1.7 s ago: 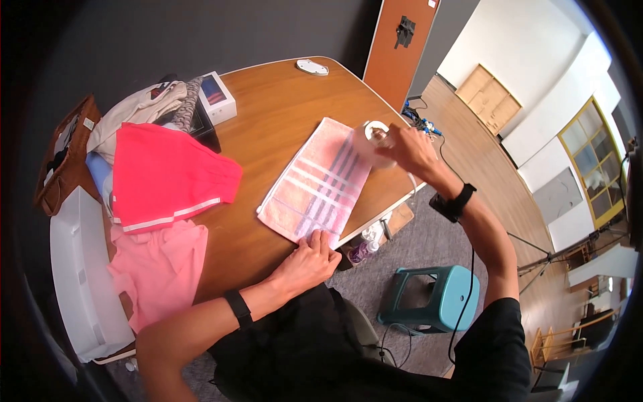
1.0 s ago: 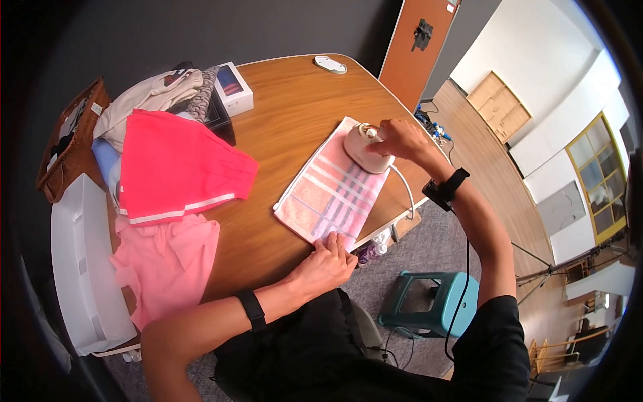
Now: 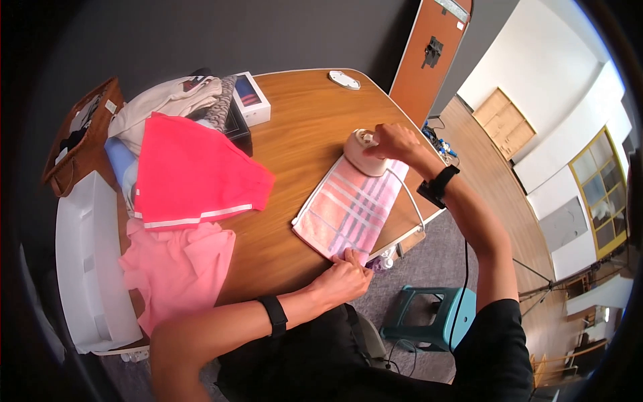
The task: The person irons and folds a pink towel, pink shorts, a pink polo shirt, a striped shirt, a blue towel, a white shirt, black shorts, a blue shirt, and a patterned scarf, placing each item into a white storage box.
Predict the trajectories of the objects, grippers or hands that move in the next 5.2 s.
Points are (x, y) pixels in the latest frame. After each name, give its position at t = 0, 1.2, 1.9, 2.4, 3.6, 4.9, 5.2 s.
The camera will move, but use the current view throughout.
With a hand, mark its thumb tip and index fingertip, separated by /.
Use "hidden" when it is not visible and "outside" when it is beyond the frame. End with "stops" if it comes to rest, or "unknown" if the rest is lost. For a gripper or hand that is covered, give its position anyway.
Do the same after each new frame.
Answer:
small cream handheld iron: (364, 153) (435, 160) (461, 193) (462, 190) (339, 194) (373, 187) (409, 162)
pink plaid towel: (350, 205) (361, 200) (379, 219) (370, 217) (339, 225) hidden (345, 212)
left hand: (353, 276)/(349, 268) (361, 274)/(359, 268) (376, 203)/(379, 181) (355, 183)/(343, 171) (346, 291)/(344, 241) unknown
right hand: (366, 157)/(378, 143) (436, 163)/(446, 157) (468, 192)/(476, 196) (470, 192)/(478, 192) (342, 200)/(357, 179) (376, 191)/(394, 177) (407, 163)/(423, 162)

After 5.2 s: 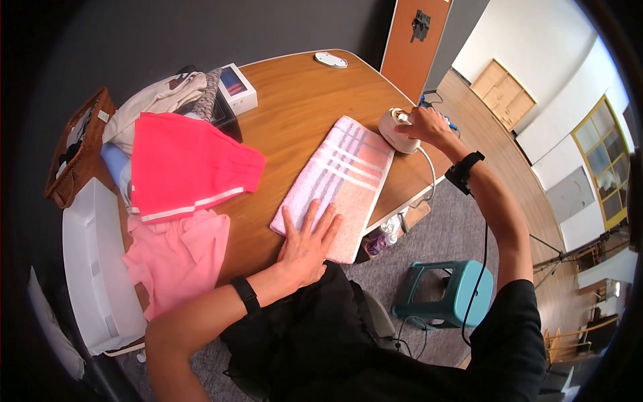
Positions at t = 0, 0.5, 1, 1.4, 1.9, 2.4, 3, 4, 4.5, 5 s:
small cream handheld iron: (398, 131) (372, 166) (420, 137) stops
pink plaid towel: (336, 186) (333, 189) (341, 184) (345, 187) (339, 209) (344, 227) (339, 196) (346, 195) stops
left hand: (323, 268)/(337, 218) (324, 268)/(337, 218) (329, 259)/(334, 220) (286, 223)/(306, 206) (306, 269)/(325, 255) (303, 258)/(327, 238) (303, 204)/(300, 209) (299, 205)/(290, 194) (296, 200)/(288, 188) (295, 199)/(291, 188)
right hand: (397, 132)/(414, 130) (380, 169)/(397, 157) (419, 131)/(438, 136) (406, 138)/(414, 125) (365, 253)/(345, 234) (384, 267)/(364, 253) (365, 181)/(361, 194) (373, 240)/(387, 199) (367, 242)/(386, 203) (368, 251)/(379, 221)

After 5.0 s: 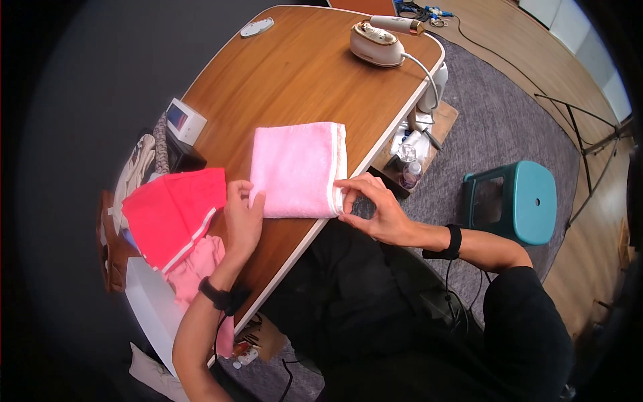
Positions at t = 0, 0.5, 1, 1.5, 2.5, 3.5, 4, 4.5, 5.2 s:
pink plaid towel: (297, 171) (296, 171) (293, 172) (285, 169) (285, 174) (262, 195) (193, 307) (128, 335) (158, 293)
left hand: (258, 194)/(250, 186) (328, 192)/(318, 157) (335, 207)/(321, 159) (264, 222)/(275, 184) (285, 172)/(250, 144) (253, 216)/(251, 201) (181, 329)/(184, 298) (127, 337)/(127, 329) (156, 304)/(155, 306)
right hand: (345, 219)/(336, 184) (342, 226)/(341, 212) (347, 219)/(351, 216) (309, 229)/(291, 187) (293, 166)/(301, 120) (299, 192)/(299, 157) (210, 281)/(213, 268) (238, 256)/(225, 234) (250, 239)/(246, 226)

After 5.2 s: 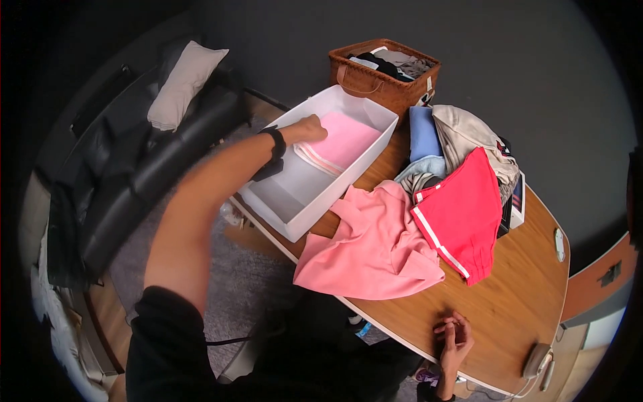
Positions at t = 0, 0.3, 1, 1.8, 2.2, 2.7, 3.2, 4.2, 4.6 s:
pink plaid towel: (338, 141) (347, 132) (349, 135) (348, 133) (353, 139) stops
hot pink shorts with white stripes: (463, 213) (463, 213) (463, 213) (463, 213) (463, 213) (468, 216) (518, 290) (488, 332) (502, 319)
left hand: (322, 135)/(313, 126) (326, 124)/(322, 111) (350, 150)/(343, 126) (364, 151)/(371, 134) (380, 126)/(381, 121) (475, 184)/(472, 162) (567, 291)/(564, 279) (459, 359)/(484, 335) (480, 338)/(501, 313)
right hand: (449, 323)/(454, 312) (449, 323)/(451, 315) (448, 323)/(446, 319) (447, 323)/(445, 319) (444, 324)/(442, 320) (447, 326)/(444, 320) (471, 337)/(501, 327) (487, 375)/(496, 369) (492, 360)/(513, 353)

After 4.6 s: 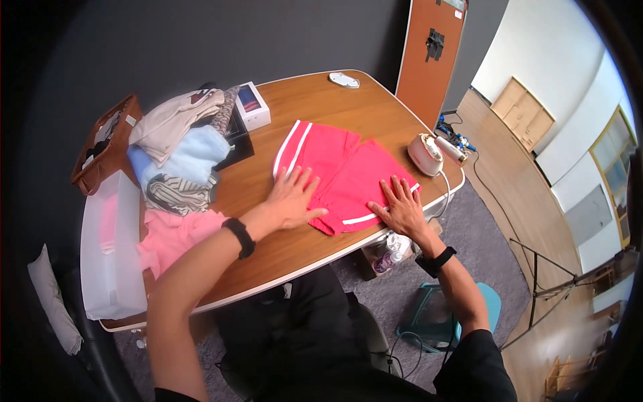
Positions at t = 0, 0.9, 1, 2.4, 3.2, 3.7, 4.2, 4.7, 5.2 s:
small cream handheld iron: (425, 155) (425, 155) (425, 155) (354, 176) (386, 139) (376, 139) (373, 174) (412, 152) (376, 181)
hot pink shorts with white stripes: (342, 176) (339, 179) (338, 180) (327, 186) (334, 178) (334, 180) (330, 176) (336, 176) (337, 175)
left hand: (325, 211)/(320, 177) (342, 249)/(342, 211) unknown
right hand: (369, 207)/(385, 181) (394, 187)/(406, 171) (412, 150)/(423, 136) (363, 185)/(375, 160) (389, 143)/(401, 127) (376, 144)/(390, 126) (380, 181)/(393, 159) (413, 157)/(427, 142) (386, 190)/(398, 166)

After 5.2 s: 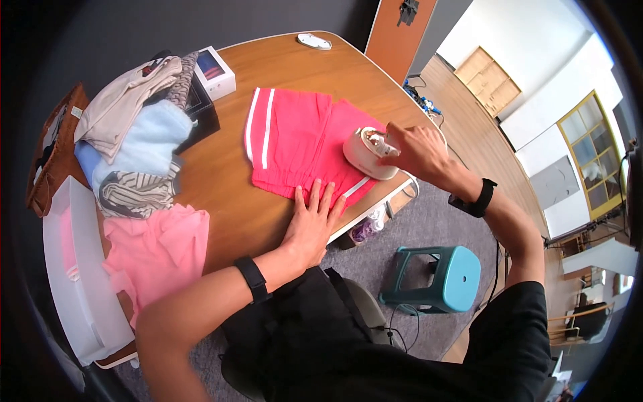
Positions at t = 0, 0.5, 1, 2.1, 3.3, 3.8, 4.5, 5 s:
small cream handheld iron: (370, 153) (412, 133) (349, 172) (397, 123) (365, 127) (389, 115) (341, 126) (362, 103)
hot pink shorts with white stripes: (319, 146) (319, 146) (316, 144) (335, 166) (331, 171) (334, 172) (337, 181) (340, 175)
right hand: (382, 162)/(394, 136) (416, 138)/(433, 124) (364, 183)/(375, 152) (411, 130)/(423, 109) (366, 132)/(378, 107) (392, 118)/(405, 99) (348, 133)/(358, 104) (368, 107)/(381, 88)

